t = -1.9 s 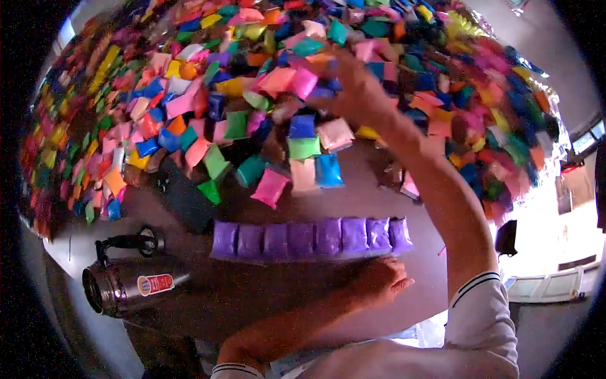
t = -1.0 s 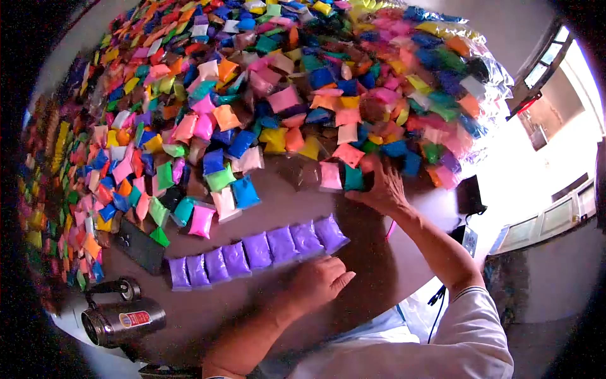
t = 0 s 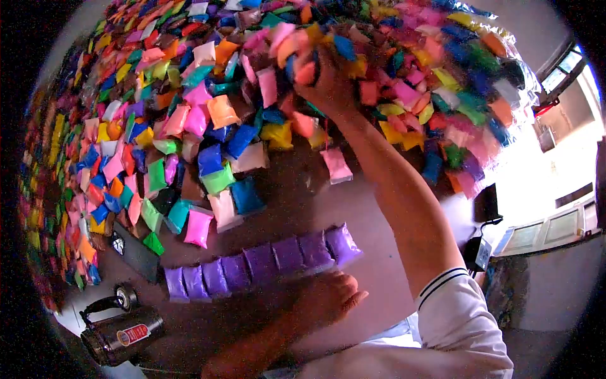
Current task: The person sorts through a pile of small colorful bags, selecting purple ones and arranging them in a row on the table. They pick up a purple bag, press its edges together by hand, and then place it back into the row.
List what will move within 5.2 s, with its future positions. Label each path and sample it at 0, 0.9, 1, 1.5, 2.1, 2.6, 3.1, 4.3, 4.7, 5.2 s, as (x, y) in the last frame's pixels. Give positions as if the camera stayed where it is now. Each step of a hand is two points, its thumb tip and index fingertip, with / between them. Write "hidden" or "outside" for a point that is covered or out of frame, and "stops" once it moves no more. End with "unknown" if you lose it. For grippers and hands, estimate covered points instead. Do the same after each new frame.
dark purple bag: hidden hidden hidden hidden hidden hidden hidden (384, 129) (389, 186) (389, 244)
right hand: (297, 79)/(317, 43) (244, 143)/(233, 131) (240, 164)/(231, 153) (409, 142)/(412, 133) (399, 145)/(413, 122) (421, 106)/(417, 99) (408, 72)/(387, 62) (398, 112)/(369, 103) (397, 192)/(379, 173) (411, 242)/(382, 231)

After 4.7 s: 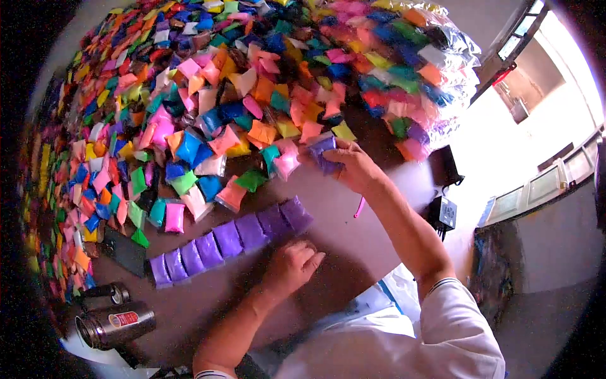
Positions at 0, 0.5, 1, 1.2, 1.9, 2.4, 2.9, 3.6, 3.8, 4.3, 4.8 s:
dark purple bag: (325, 154) (336, 206) (320, 235) (319, 236) (335, 232) (340, 138) stops
left hand: (322, 257)/(310, 260) (322, 255)/(309, 260) (325, 256)/(322, 246) (322, 257)/(314, 256) (320, 256)/(309, 260) stops
right hand: (327, 154)/(311, 143) (349, 196)/(325, 193) (342, 235)/(331, 228) (333, 245)/(327, 230) (336, 231)/(333, 223) (346, 139)/(350, 122) (338, 91)/(335, 83) (354, 95)/(356, 90) (343, 84)/(344, 82) (334, 77)/(339, 65) (344, 91)/(339, 98)

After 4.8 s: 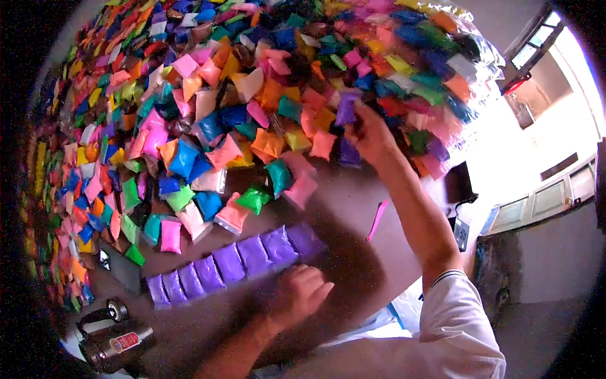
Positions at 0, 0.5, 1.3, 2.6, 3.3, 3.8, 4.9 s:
light purple bag: (347, 107) (338, 257) (338, 270) (347, 234) (322, 230) (327, 228) (327, 228)
left hand: (332, 289)/(319, 289) (316, 277)/(314, 280) (333, 287)/(324, 283) (334, 292)/(321, 292) (335, 293)/(320, 294) (331, 293)/(319, 292) (325, 283)/(324, 276)
right hand: (364, 101)/(358, 108) (351, 272)/(338, 251) (340, 275)/(333, 267) (342, 239)/(349, 232) (314, 241)/(320, 226) (264, 261)/(262, 249) (189, 290)/(185, 281)

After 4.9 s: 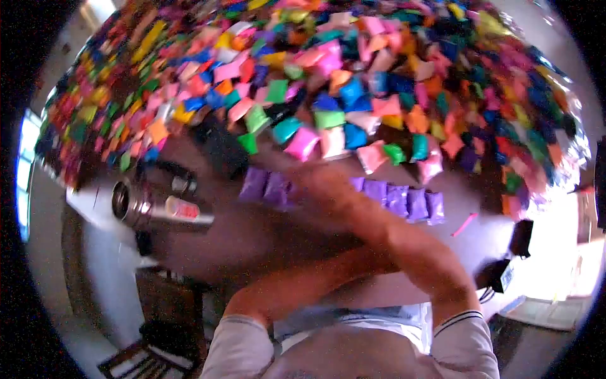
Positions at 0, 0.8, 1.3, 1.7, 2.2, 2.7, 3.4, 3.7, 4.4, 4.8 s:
left hand: (414, 249)/(415, 245) (425, 257)/(414, 252) (428, 259)/(417, 255) (426, 264)/(416, 259) stops
right hand: (297, 196)/(298, 186) (434, 152)/(438, 127) (444, 137)/(441, 113) (491, 113)/(493, 98) (406, 86)/(409, 61) (472, 102)/(474, 85) (483, 80)/(483, 68) (439, 65)/(440, 52) (420, 98)/(419, 81) (477, 124)/(483, 114)

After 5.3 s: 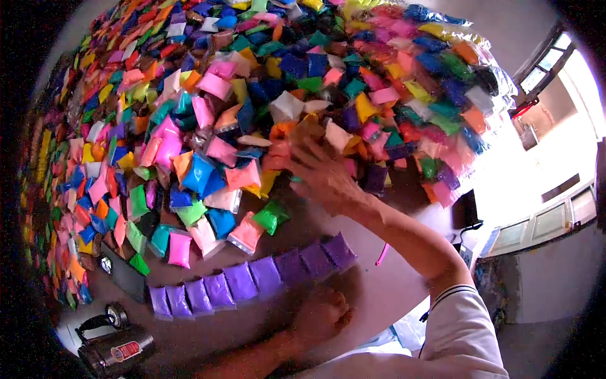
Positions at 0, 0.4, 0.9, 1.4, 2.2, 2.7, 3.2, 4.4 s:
right hand: (300, 178)/(294, 160) (353, 124)/(356, 115) (242, 144)/(235, 121) (276, 128)/(274, 112) (281, 95)/(286, 81) (282, 115)/(271, 103) (267, 83)/(266, 77) (278, 90)/(275, 71)

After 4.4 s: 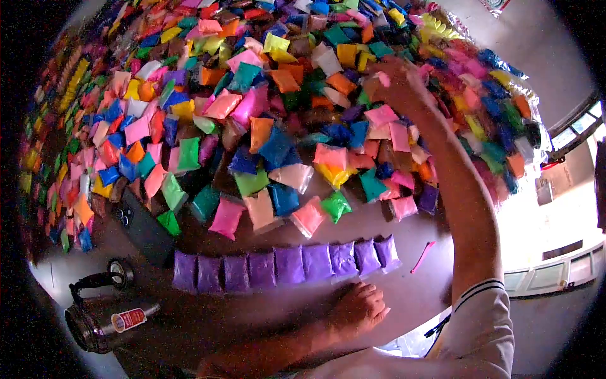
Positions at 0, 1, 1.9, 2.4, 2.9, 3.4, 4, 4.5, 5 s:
right hand: (374, 90)/(373, 70) (324, 159)/(318, 147) (224, 203)/(213, 176) (340, 94)/(337, 78) (243, 109)/(234, 84) (241, 118)/(232, 96) (331, 77)/(334, 52) (349, 66)/(357, 45) (240, 88)/(224, 74)

